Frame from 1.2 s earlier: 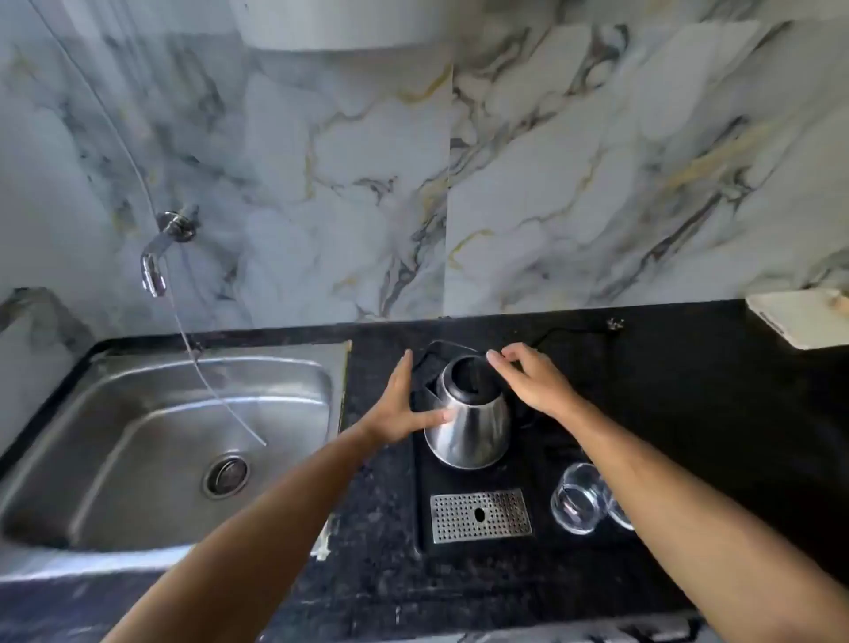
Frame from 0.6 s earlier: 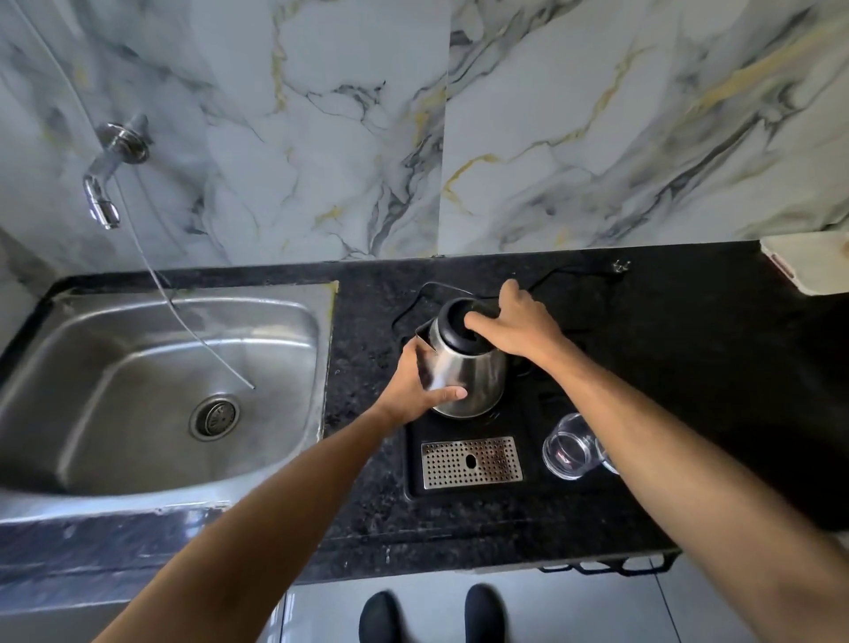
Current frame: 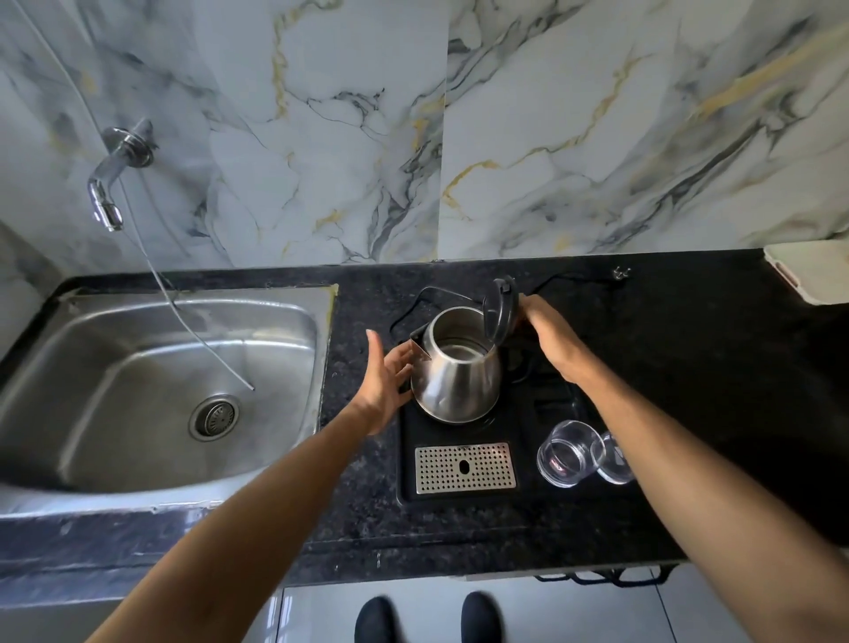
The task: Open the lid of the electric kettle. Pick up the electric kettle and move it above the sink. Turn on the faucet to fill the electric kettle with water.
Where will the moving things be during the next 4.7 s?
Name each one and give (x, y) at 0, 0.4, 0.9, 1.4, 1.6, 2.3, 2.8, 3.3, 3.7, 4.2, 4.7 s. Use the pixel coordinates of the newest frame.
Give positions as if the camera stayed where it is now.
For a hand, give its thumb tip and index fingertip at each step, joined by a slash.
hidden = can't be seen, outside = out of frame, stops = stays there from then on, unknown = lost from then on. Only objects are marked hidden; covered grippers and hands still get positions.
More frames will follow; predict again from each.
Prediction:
stainless steel electric kettle: (459, 369) (459, 367) (332, 296) (177, 299) (167, 300) (160, 290) (152, 285) (152, 293) stops
left hand: (373, 330)/(420, 345) (381, 322)/(437, 330) (217, 245)/(296, 262) (83, 230)/(83, 229) (88, 212)/(100, 208) (95, 203)/(106, 212) (120, 211)/(112, 216) outside/(98, 203) outside/(98, 202) (62, 179)/(107, 203) (101, 208)/(112, 206)
right hand: (512, 298)/(510, 324) (554, 293)/(518, 350) (423, 205)/(389, 258) (241, 217)/(227, 253) (231, 224)/(213, 257) (215, 214)/(208, 248) (216, 214)/(198, 250) stops

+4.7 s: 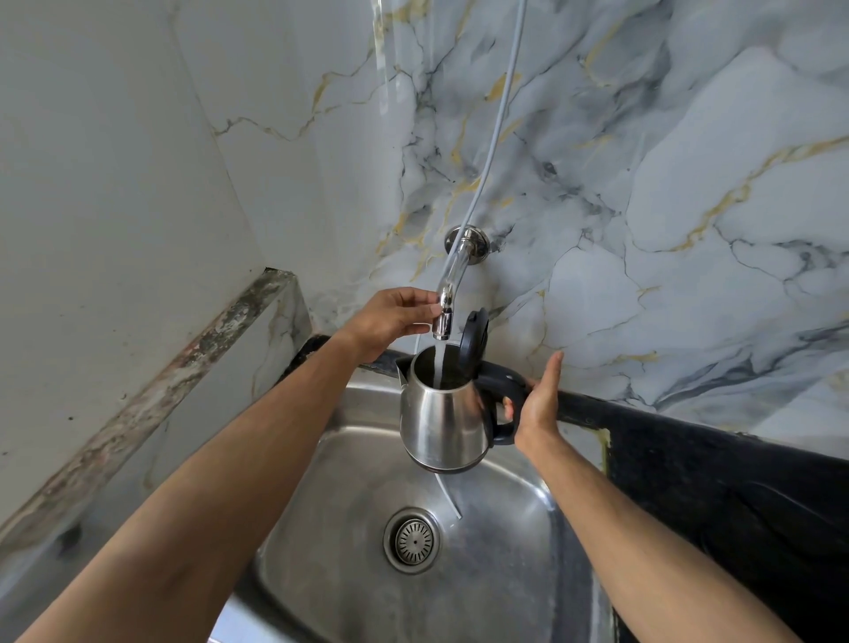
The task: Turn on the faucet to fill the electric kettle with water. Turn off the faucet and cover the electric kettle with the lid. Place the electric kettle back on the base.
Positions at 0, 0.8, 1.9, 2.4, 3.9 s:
stainless steel electric kettle: (446, 414) (444, 412) (472, 443) (635, 507) outside
left hand: (438, 313)/(440, 308) (447, 328)/(440, 310) (521, 354)/(522, 323) (635, 437)/(629, 425) outside
right hand: (556, 352)/(511, 385) (558, 353)/(504, 387) (593, 375)/(535, 402) outside/(755, 484) outside

